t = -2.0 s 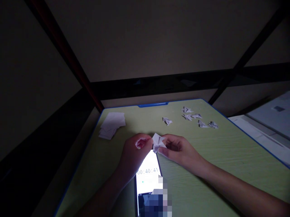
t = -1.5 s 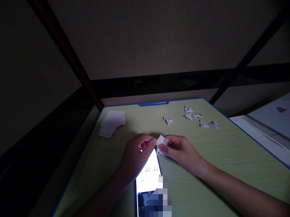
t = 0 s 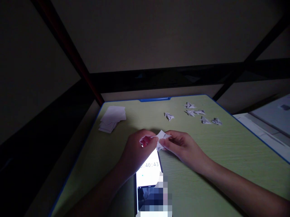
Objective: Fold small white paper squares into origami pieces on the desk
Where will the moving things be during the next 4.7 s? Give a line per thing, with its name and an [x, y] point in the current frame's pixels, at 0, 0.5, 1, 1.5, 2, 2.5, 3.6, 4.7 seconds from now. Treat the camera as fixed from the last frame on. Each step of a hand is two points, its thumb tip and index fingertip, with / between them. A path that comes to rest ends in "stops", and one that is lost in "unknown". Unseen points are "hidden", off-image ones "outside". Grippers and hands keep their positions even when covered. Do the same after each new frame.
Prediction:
partly folded white origami paper: [162, 139] [159, 139] [161, 138] [161, 143] [161, 138] [146, 126] [148, 129] [152, 132]
left hand: [156, 140]/[156, 142] [154, 139]/[154, 142] [161, 142]/[160, 144] [163, 146]/[159, 153] [159, 142]/[158, 145] [146, 129]/[146, 132] [147, 133]/[147, 135] [152, 134]/[152, 137]
right hand: [160, 142]/[161, 146] [162, 140]/[164, 146] [165, 138]/[166, 143] [165, 141]/[168, 146] [163, 141]/[164, 140] [161, 189]/[148, 143] [158, 190]/[146, 145] [160, 150]/[158, 141]

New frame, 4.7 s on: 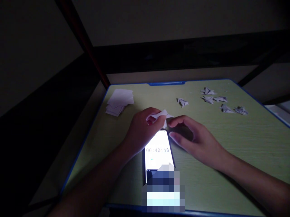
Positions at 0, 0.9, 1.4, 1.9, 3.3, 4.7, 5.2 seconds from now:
partly folded white origami paper: [163, 116] [173, 125] [173, 128] [173, 129] [180, 121] [179, 115] [178, 116]
left hand: [163, 119]/[163, 121] [174, 127]/[173, 124] [171, 124]/[171, 127] [170, 125]/[169, 130] [167, 116]/[168, 115] [156, 111]/[159, 120] [158, 112]/[160, 120]
right hand: [171, 136]/[169, 127] [177, 126]/[179, 127] [177, 126]/[178, 126] [175, 127]/[176, 131] [183, 120]/[185, 119] [185, 119]/[185, 119] [186, 121]/[181, 116]

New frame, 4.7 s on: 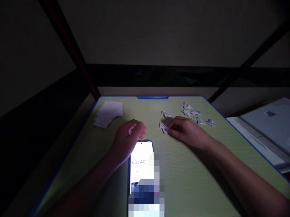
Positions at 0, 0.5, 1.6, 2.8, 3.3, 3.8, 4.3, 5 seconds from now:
partly folded white origami paper: [164, 127] [163, 127] [162, 127] [162, 137] [160, 130] [163, 132] stops
left hand: [142, 124]/[145, 132] [144, 125]/[146, 132] [146, 129]/[148, 137] [154, 141]/[156, 141] [153, 137]/[153, 139] [157, 140]/[156, 142] [158, 141]/[155, 147] [159, 142]/[157, 151]
right hand: [169, 130]/[169, 130] [169, 133]/[165, 128] [167, 135]/[161, 134] [168, 135]/[164, 134] [163, 139]/[162, 134] [162, 138]/[167, 143] [162, 140]/[168, 145] [162, 142]/[166, 144]

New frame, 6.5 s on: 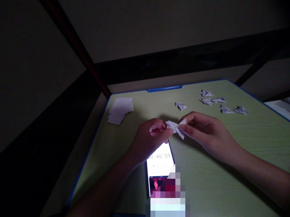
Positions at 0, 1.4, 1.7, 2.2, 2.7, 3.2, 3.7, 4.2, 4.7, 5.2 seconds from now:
partly folded white origami paper: [177, 128] [169, 124] [171, 123] [171, 122] [172, 123] [171, 123] [176, 131] [178, 132] [177, 130] [176, 129]
left hand: [174, 132]/[170, 134] [167, 127]/[165, 135] [167, 127]/[166, 135] [168, 128]/[167, 137] [171, 130]/[169, 134] [171, 131]/[168, 136] [174, 135]/[169, 142] [175, 137]/[168, 143] [173, 133]/[169, 140] [174, 136]/[171, 133]
right hand: [181, 127]/[184, 130] [173, 121]/[177, 127] [174, 121]/[176, 126] [175, 120]/[178, 125] [174, 121]/[178, 126] [174, 122]/[179, 127] [176, 126]/[174, 117] [173, 130]/[173, 128] [177, 121]/[173, 122] [173, 125]/[173, 123]

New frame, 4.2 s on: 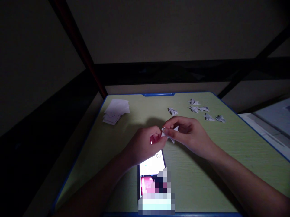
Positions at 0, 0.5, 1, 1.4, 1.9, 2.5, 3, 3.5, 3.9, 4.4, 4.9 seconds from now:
partly folded white origami paper: [169, 133] [168, 132] [167, 131] [167, 130] [169, 131] [162, 130] [159, 130] [155, 126] stops
left hand: [165, 138]/[159, 144] [164, 135]/[160, 140] [165, 138]/[162, 134] [164, 135]/[161, 130] [161, 133]/[162, 131] [164, 129]/[163, 128] [160, 129]/[159, 128] [161, 130]/[162, 132] [159, 131]/[160, 135] [160, 131]/[160, 135] [157, 130]/[158, 137]
right hand: [164, 131]/[164, 130] [169, 123]/[165, 124] [165, 127]/[165, 126] [165, 126]/[165, 125] [166, 126]/[164, 120] [165, 129]/[167, 122] [166, 129]/[163, 126] [166, 131]/[164, 129] [165, 132]/[165, 131] [165, 132]/[166, 132] [164, 133]/[165, 134]

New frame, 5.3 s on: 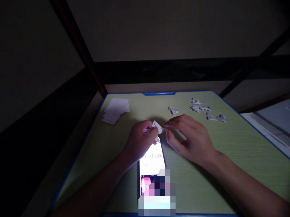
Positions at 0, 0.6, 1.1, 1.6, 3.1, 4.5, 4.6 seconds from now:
partly folded white origami paper: [157, 127] [160, 131] [160, 132] [161, 132] [166, 126] [160, 126] [159, 125]
left hand: [157, 129]/[158, 136] [160, 134]/[159, 140] [161, 134]/[161, 138] [163, 134]/[162, 133] [162, 131]/[160, 134] [160, 126]/[161, 127] [160, 126]/[162, 127]
right hand: [168, 132]/[165, 129] [164, 133]/[167, 135] [165, 132]/[167, 134] [168, 131]/[168, 133] [168, 129]/[170, 136] [165, 127]/[165, 125] [165, 127]/[165, 126]

